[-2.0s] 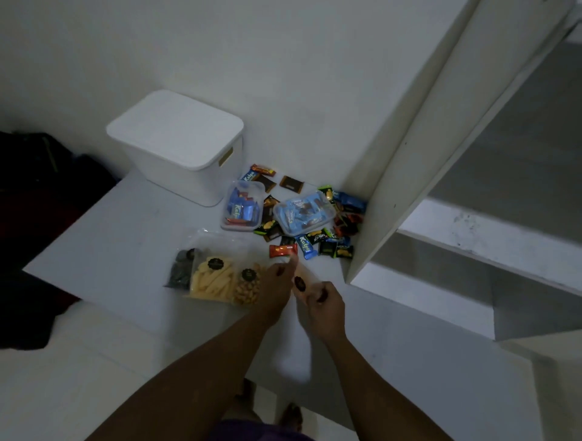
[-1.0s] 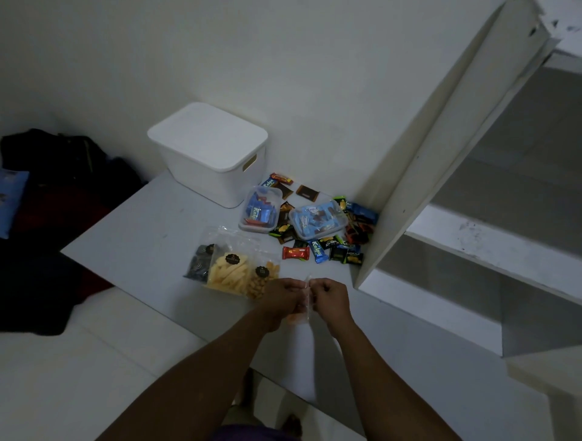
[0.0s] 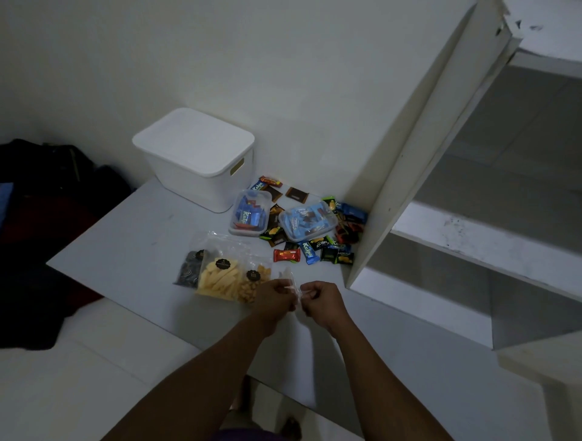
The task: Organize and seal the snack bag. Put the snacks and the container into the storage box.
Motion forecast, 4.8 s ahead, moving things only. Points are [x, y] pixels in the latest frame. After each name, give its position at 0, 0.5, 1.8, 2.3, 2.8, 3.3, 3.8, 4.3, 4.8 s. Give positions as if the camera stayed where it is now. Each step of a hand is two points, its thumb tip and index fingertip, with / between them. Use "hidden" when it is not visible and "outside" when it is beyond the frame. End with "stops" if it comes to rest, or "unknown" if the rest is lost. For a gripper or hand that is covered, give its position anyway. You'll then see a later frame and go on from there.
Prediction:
clear bag of orange snacks: [295, 293] [295, 305] [283, 290] stops
white storage box lid: [194, 141] [194, 141] [194, 141] [186, 133] [186, 131] [178, 114] [178, 116] [145, 98] [102, 194]
left hand: [294, 301]/[292, 285] [290, 291]/[290, 278] [225, 224]/[218, 211] [212, 177]/[208, 153] [209, 171]/[210, 154] [205, 146]/[203, 133] [191, 148]/[187, 136] [153, 136]/[141, 119] [111, 233]/[97, 217]
right hand: [306, 298]/[299, 290] [298, 295]/[295, 297] [258, 231]/[257, 223] [203, 184]/[227, 170] [199, 184]/[227, 167] [227, 178]/[236, 163] [212, 138]/[236, 128] [189, 128]/[211, 110] [141, 212]/[159, 186]

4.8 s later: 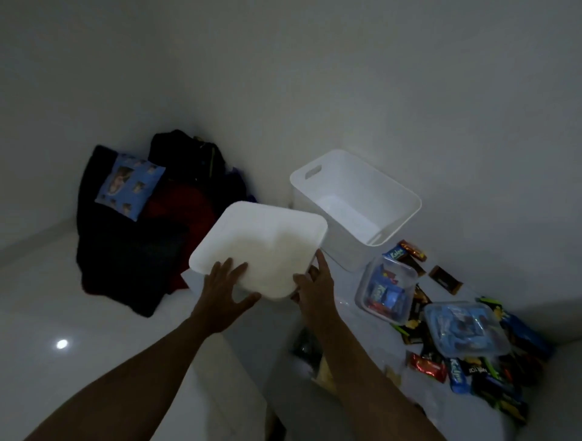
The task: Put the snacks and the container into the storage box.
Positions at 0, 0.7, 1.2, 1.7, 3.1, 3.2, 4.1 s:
clear bag of yellow sticks: [326, 374] [326, 374] [326, 374] [346, 370] [435, 220] [417, 201] [392, 205]
clear bag of dark snacks: [306, 346] [306, 346] [306, 346] [321, 343] [367, 216] [363, 197] [369, 212]
white storage box lid: [260, 247] [254, 283] [254, 281] [248, 280] stops
left hand: [257, 294]/[242, 261] [257, 330]/[244, 298] [292, 321]/[284, 303] [325, 362]/[322, 354] [368, 197]/[367, 206] [364, 180]/[363, 187] [370, 201]/[369, 207]
right hand: [291, 277]/[312, 248] [280, 327]/[291, 312] [331, 314]/[331, 305] [344, 368]/[369, 361] [463, 209]/[458, 217] [444, 191]/[441, 198] [403, 205]/[419, 182]

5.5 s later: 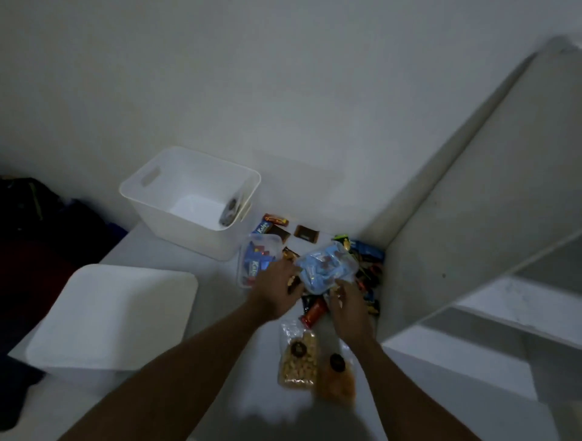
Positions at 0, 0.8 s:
clear bag of nuts: [298, 358] [287, 372]
left hand: [305, 284]/[300, 271] [288, 385]/[290, 359]
right hand: [332, 290]/[331, 283] [313, 402]/[333, 350]

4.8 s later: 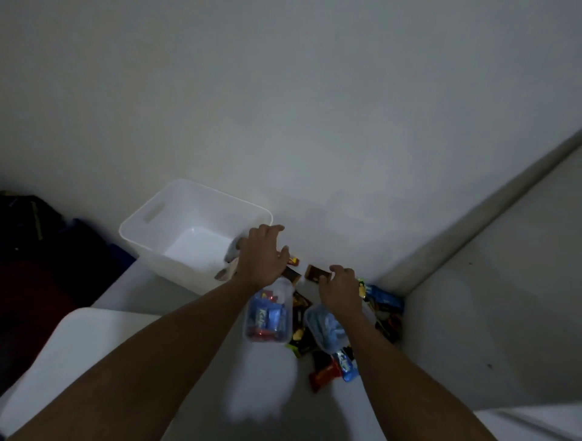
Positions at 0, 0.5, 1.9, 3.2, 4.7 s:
clear container of blue and red snacks: [268, 312] [271, 309] [256, 372] [250, 205] [189, 244]
clear container of light blue snacks: [336, 326] [345, 319] [254, 359] [252, 191] [184, 232]
left hand: [286, 247]/[281, 229] [276, 319]/[249, 298] [225, 361]/[214, 353] [236, 209]/[228, 174] [184, 235]/[182, 230]
right hand: [322, 275]/[331, 270] [336, 317]/[364, 327] [282, 342]/[279, 343] [268, 208]/[289, 179] [199, 234]/[197, 242]

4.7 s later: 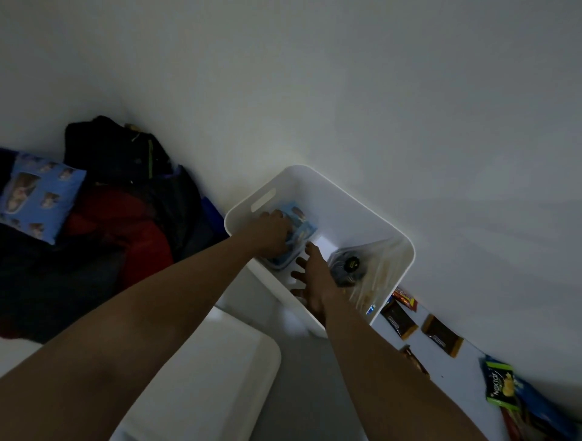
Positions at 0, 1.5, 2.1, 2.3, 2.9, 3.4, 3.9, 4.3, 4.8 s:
clear container of light blue snacks: [289, 232] [277, 228] stops
bunch of brown and black snack packets: hidden [416, 407] [418, 422] [413, 420] [417, 418] [432, 408] [377, 270] [319, 236] [323, 290]
bunch of blue and black-green snack packets: hidden outside outside outside [465, 440] [490, 421] [445, 268] [352, 215] [336, 262]
left hand: [291, 239]/[287, 228] outside/[434, 401] outside/[444, 426] outside/[433, 427] [434, 425]/[431, 407] [428, 425]/[456, 416] [389, 278]/[388, 268] [335, 250]/[326, 246] [341, 251]/[329, 222]
right hand: [308, 243]/[300, 247] outside outside/[463, 431] outside/[471, 431] outside/[486, 432] [491, 435]/[521, 422] [445, 289]/[480, 265] [344, 213]/[352, 213] [408, 213]/[377, 220]

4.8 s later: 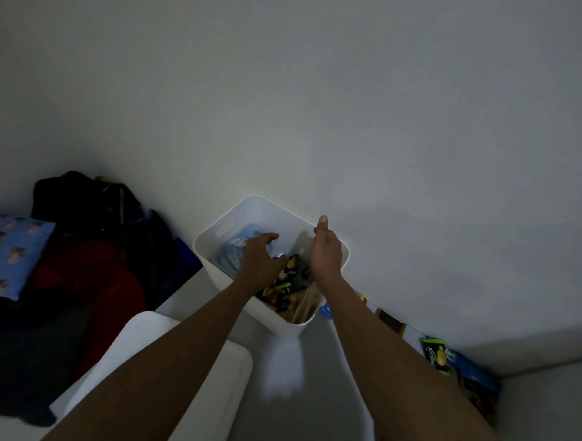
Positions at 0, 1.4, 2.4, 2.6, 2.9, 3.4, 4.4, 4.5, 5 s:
bunch of brown, blue, orange and green snack packets: [352, 308] [352, 308] [354, 321] [353, 318] [352, 316] [358, 327] [357, 334] [357, 333] [354, 356]
bunch of blue and red snack packets: [473, 380] [467, 379] [424, 359] [424, 359] [422, 360] [421, 359] [418, 361] [419, 360] [414, 370]
left hand: [287, 256]/[277, 235] [421, 371]/[427, 343] [374, 345]/[368, 331] [367, 337]/[366, 328] [368, 324]/[362, 328] [363, 355]/[364, 340] [359, 342]/[363, 329] [361, 336]/[361, 322] [361, 367]/[358, 353]
right hand: [329, 219]/[312, 229] [429, 390]/[474, 381] [405, 364]/[416, 351] [406, 362]/[416, 355] [404, 363]/[415, 360] [403, 362]/[413, 358] [403, 366]/[414, 360] [404, 366]/[416, 361] [399, 377]/[409, 373]

